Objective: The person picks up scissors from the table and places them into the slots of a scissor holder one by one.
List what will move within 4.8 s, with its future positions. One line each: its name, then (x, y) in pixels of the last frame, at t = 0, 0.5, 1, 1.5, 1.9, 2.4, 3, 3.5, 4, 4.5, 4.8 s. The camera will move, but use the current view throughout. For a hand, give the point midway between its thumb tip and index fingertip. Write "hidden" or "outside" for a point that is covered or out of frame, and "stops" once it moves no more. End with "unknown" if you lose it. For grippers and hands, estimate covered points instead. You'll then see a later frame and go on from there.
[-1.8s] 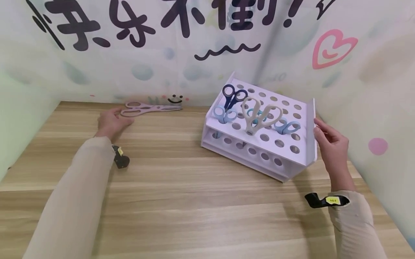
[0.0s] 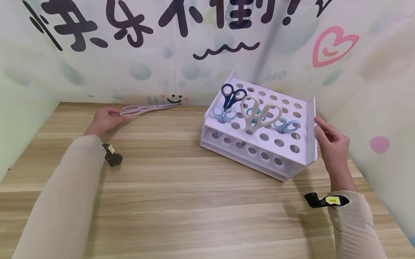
large pink scissors: (152, 108) (153, 108) (154, 108) (152, 105) (152, 102) (158, 94) (157, 90) (156, 101) (160, 115) (175, 120) (195, 123)
left hand: (127, 115) (129, 113) (129, 115) (125, 112) (126, 106) (136, 89) (139, 69) (146, 73) (157, 84) (176, 90) (195, 91)

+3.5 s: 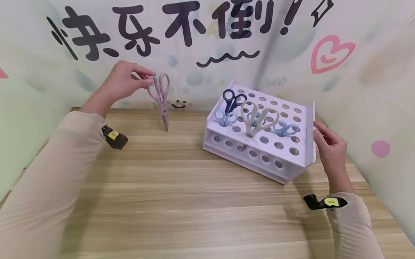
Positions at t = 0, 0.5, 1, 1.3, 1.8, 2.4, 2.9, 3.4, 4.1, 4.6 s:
large pink scissors: (162, 105) (165, 118) (179, 122) (197, 125) (225, 132) (270, 126) (293, 113) (293, 113) (293, 123) (289, 134)
left hand: (153, 79) (163, 89) (180, 95) (197, 95) (233, 102) (284, 89) (306, 72) (302, 74) (307, 85) (296, 102)

